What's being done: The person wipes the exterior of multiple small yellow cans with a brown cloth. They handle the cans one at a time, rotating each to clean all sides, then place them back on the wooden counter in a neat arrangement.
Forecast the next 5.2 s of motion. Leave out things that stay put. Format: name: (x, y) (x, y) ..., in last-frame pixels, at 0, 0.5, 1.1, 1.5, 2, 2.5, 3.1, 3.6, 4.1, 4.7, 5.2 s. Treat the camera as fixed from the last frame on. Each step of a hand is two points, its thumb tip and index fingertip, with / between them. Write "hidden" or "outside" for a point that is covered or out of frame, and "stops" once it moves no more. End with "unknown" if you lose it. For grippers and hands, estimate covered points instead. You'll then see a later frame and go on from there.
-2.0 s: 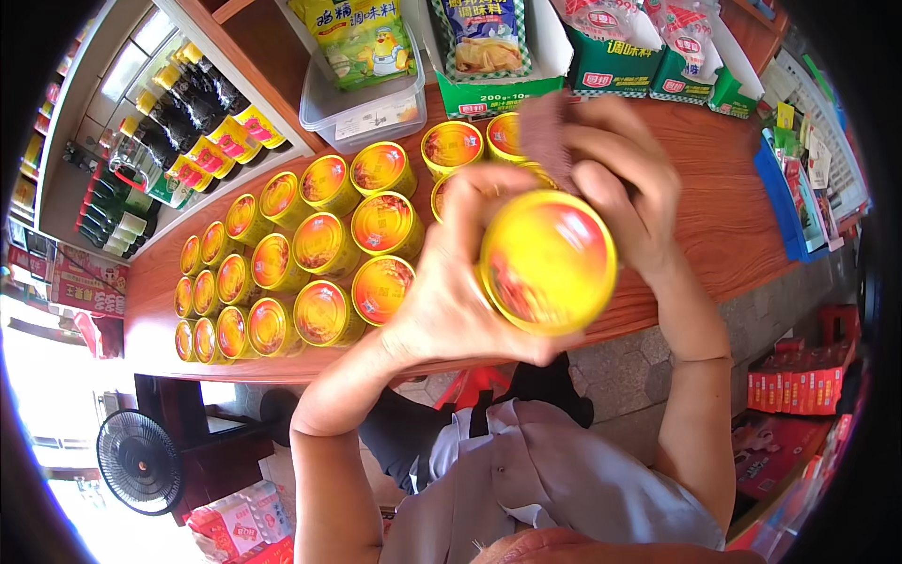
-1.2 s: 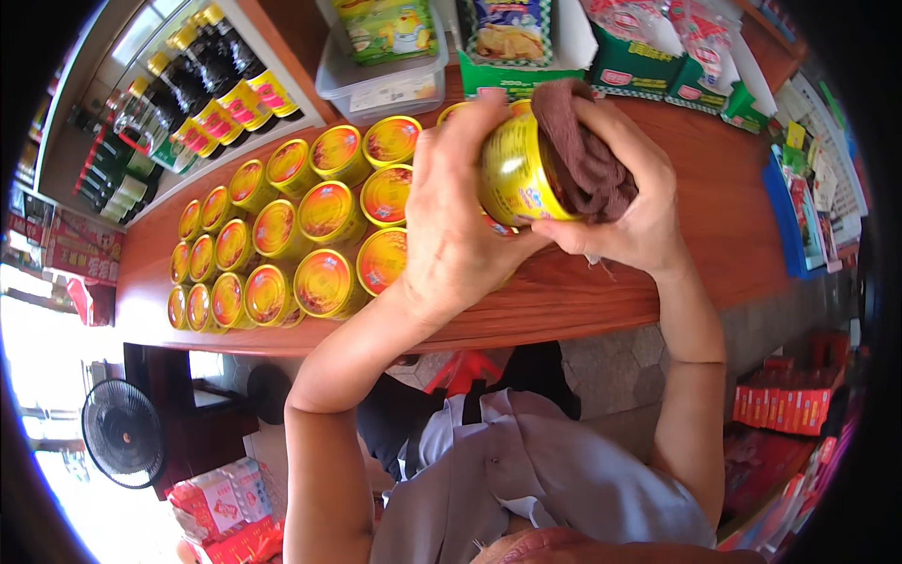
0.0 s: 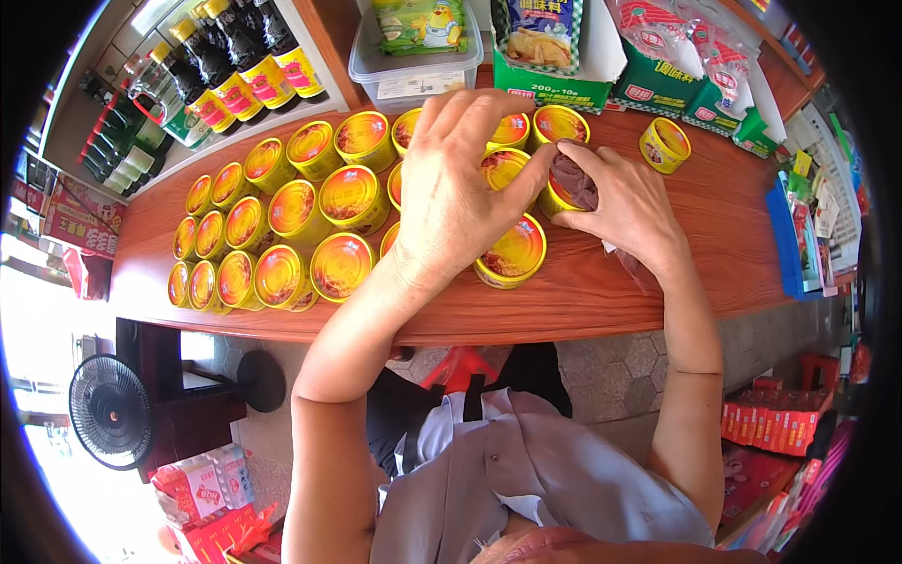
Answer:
brown cloth: (575, 183) (660, 164) (612, 211) (597, 174) (599, 196) (685, 153) (632, 155) (552, 222) (676, 169) (580, 171) (705, 116)
small yellow can: (564, 190) (588, 164) (473, 178) (620, 172) (641, 165) (611, 148) (671, 172) (633, 154) (650, 168) (653, 198) (700, 132)
left hand: (539, 152)/(524, 107) (600, 191)/(537, 99) (548, 167)/(522, 99) (556, 161)/(530, 113) (570, 263)/(558, 106) (447, 78)/(526, 94) (519, 139)/(556, 119) (472, 117)/(548, 127) (565, 204)/(501, 58) (561, 220)/(544, 93) (563, 192)/(573, 123)
right hand: (562, 219)/(568, 147) (609, 212)/(629, 114) (556, 254)/(584, 167) (540, 240)/(581, 134) (568, 224)/(557, 203) (616, 184)/(664, 133) (575, 198)/(600, 133) (536, 247)/(522, 221) (625, 219)/(640, 154) (547, 229)/(567, 138) (676, 114)/(697, 93)

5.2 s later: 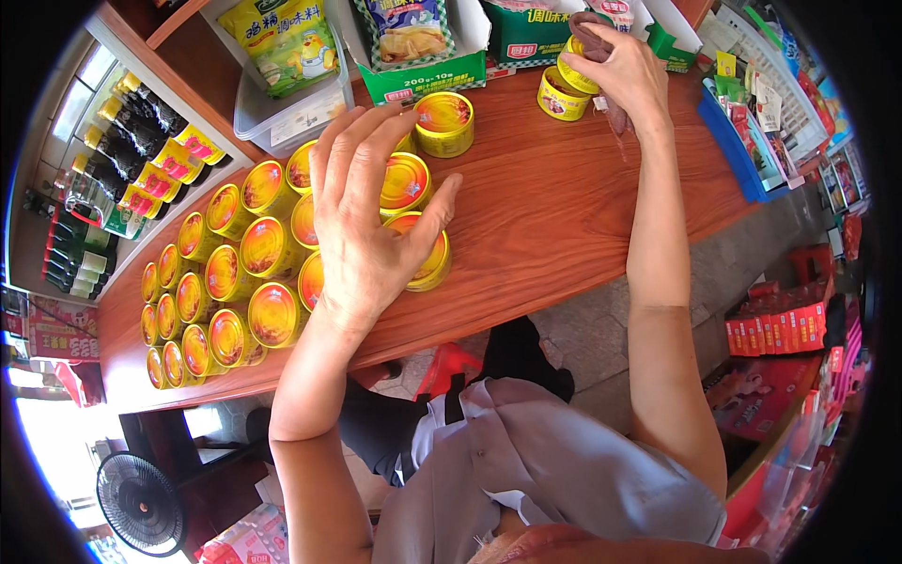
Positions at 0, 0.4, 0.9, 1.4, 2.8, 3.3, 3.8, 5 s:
brown cloth: (598, 49) (582, 61) (503, 62) (462, 98) (473, 165) (509, 122) (471, 102) (461, 191)
small yellow can: (584, 65) (567, 72) (562, 66) stops
small yellow can: (444, 124) (444, 124) (444, 124) (424, 111) (386, 147) (389, 160) (416, 168) (392, 178)
left hand: (442, 180)/(415, 111) (445, 187)/(430, 137) (422, 166)/(400, 131) (411, 174)/(365, 99) (420, 170)/(354, 97) (364, 150)/(411, 119) (299, 161)/(433, 132) (486, 216)/(379, 113)
right hand: (565, 58)/(583, 29) (549, 63)/(563, 39) (471, 83)/(490, 32) (435, 136)/(435, 77) (438, 198)/(443, 149) (473, 247)/(480, 103) (487, 136)/(467, 84) (451, 255)/(434, 190)

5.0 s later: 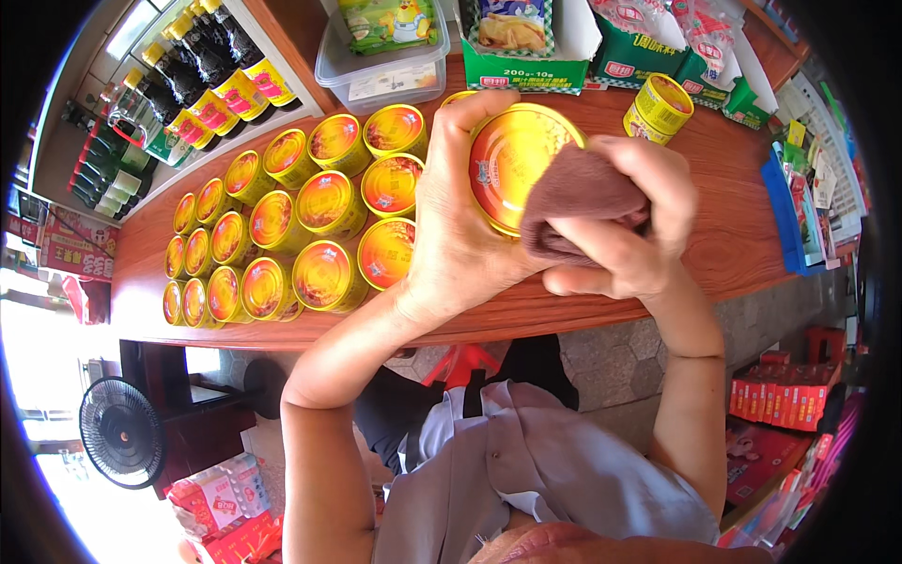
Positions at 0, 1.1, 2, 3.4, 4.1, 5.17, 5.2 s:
brown cloth: (578, 200) (703, 204) (675, 123) (562, 111) (560, 96) (477, 176) (484, 160)
small yellow can: (524, 169) (672, 175) hidden (680, 178) stops
small yellow can: (503, 247) (503, 247) (532, 252) (516, 154) (513, 151) (441, 113) (429, 110)
left hand: (580, 228)/(505, 97) (539, 242)/(510, 161) (528, 288)/(532, 196) (518, 179)/(518, 77) (444, 96)/(526, 116) (349, 78)/(448, 72) (327, 77)/(432, 65)
right hand: (548, 259)/(555, 192) (676, 186)/(699, 152) (677, 127)/(680, 82) (544, 136)/(529, 95) (538, 125)/(542, 80) (496, 201)/(488, 174) (501, 188)/(488, 163)

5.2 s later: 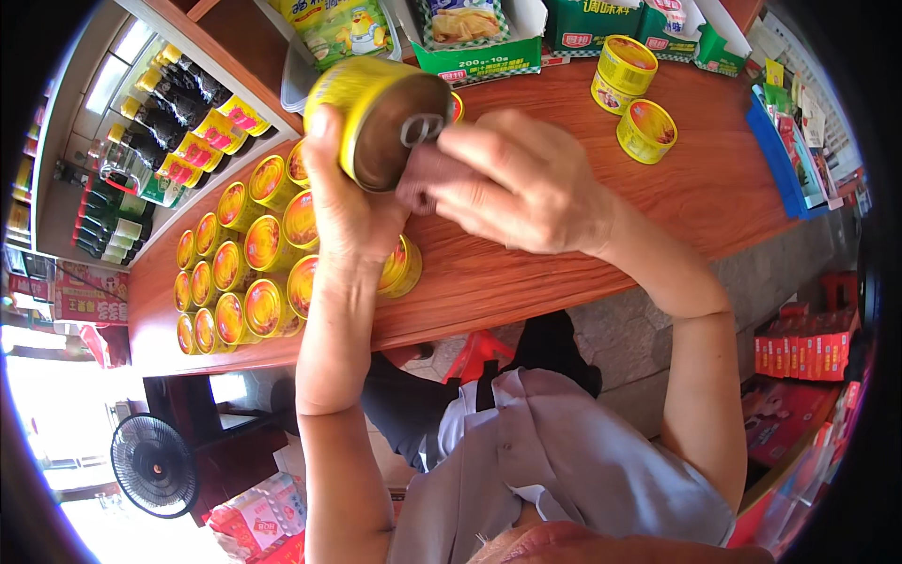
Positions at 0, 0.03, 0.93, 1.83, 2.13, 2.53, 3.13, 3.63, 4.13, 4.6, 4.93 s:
brown cloth: (430, 172) (435, 156) (513, 154) (464, 130) (475, 127) (487, 114) (686, 131) (670, 98) (473, 90) (460, 131) (503, 104)
small yellow can: (378, 121) (367, 120) (434, 110) (430, 134) (454, 154) (466, 144) (658, 106) (650, 111) stops
small yellow can: (447, 163) (447, 163) (447, 163) hidden hidden hidden (456, 168) (497, 201) (411, 132) (436, 147) (385, 129)
left hand: (292, 108)/(392, 78) (273, 110)/(375, 74) (393, 144)/(435, 71) (468, 160)/(409, 84) (481, 158)/(426, 95) (489, 177)/(428, 72) (466, 200)/(430, 135) (499, 234)/(475, 160) (474, 158)/(375, 74) (478, 161)/(418, 82) (459, 147)/(327, 79)
right hand: (456, 192)/(436, 168) (459, 179)/(436, 158) (499, 114)/(483, 43) (467, 174)/(443, 135) (452, 189)/(449, 105) (464, 164)/(452, 77) (646, 108)/(666, 75) (646, 89)/(661, 57) (454, 143)/(435, 82) (461, 178)/(437, 129) (485, 129)/(475, 92)

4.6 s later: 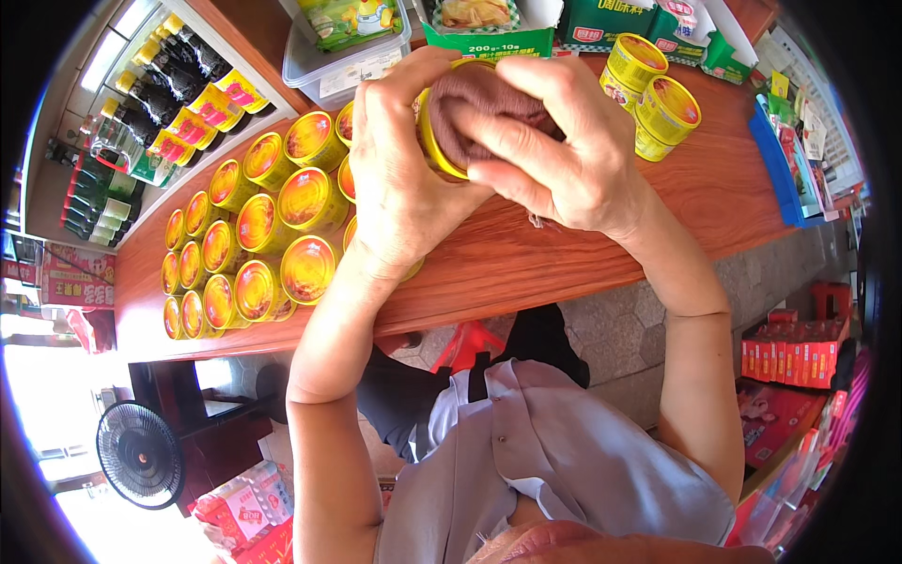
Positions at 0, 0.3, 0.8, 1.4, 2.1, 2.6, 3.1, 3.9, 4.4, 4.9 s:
brown cloth: (482, 110) (529, 87) (495, 82) (491, 106) (584, 90) (481, 92) (501, 98) (585, 123) (484, 118) (494, 71)
small yellow can: (458, 124) (411, 98) (442, 105) (398, 98) (433, 104) (469, 137) (483, 120) (550, 96) (586, 85) (586, 85)
left hand: (493, 145)/(445, 56) (479, 127)/(349, 45) (363, 66)/(471, 60) (295, 76)/(419, 46) (501, 151)/(367, 44) (504, 166)/(420, 26) (500, 161)/(415, 27) (429, 108)/(382, 53) (437, 129)/(397, 50) (479, 128)/(409, 44)
right hand: (478, 159)/(460, 106) (508, 111)/(502, 72) (478, 134)/(470, 72) (488, 141)/(485, 116) (557, 71)/(555, 17) (465, 148)/(450, 91) (472, 146)/(466, 66) (514, 71)/(540, 50) (438, 124)/(439, 68) (449, 157)/(457, 37)

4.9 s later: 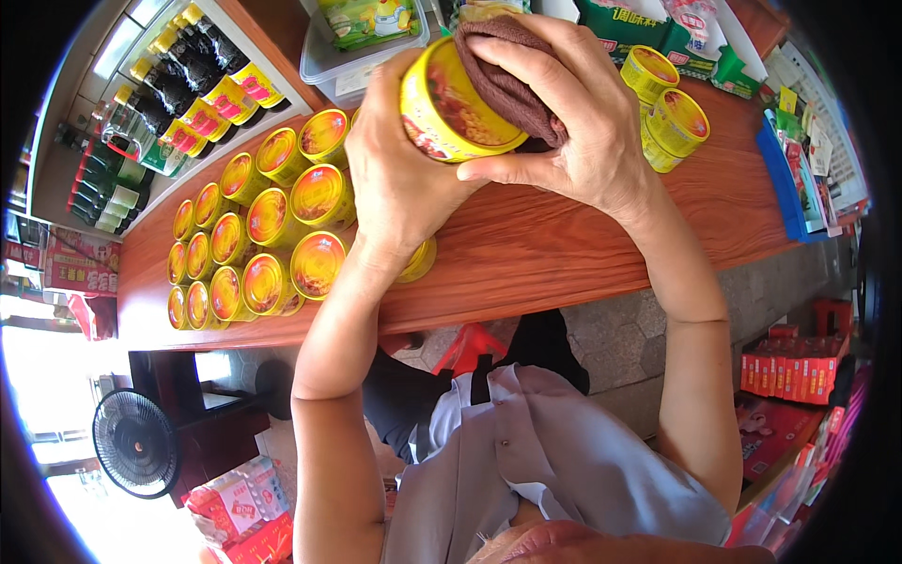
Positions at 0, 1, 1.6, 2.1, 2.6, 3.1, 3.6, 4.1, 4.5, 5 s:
brown cloth: (510, 78) (537, 118) (498, 82) (468, 129) (481, 168) (510, 71) (499, 87) (628, 110) (624, 120) (575, 135)
small yellow can: (459, 102) (458, 104) (424, 94) (411, 90) (463, 102) (478, 119) (498, 127) (606, 58) (595, 70) hidden
small yellow can: (378, 172) (378, 172) (378, 172) (378, 172) (378, 172) (378, 172) (378, 172) (378, 172) (411, 176) (467, 163)
left hand: (492, 133)/(426, 47) (510, 141)/(416, 42) (313, 71)/(445, 46) (276, 85)/(408, 38) (430, 95)/(465, 71) (501, 143)/(407, 20) (486, 138)/(427, 31) (422, 153)/(370, 91) (414, 189)/(383, 118) (458, 203)/(424, 127)
right hand: (463, 161)/(475, 42) (493, 173)/(503, 80) (475, 120)/(454, 73) (472, 175)/(446, 149) (472, 195)/(463, 172) (470, 130)/(464, 47) (463, 167)/(452, 52) (577, 34)/(606, 7) (578, 51)/(612, 49) (527, 52)/(534, 34)

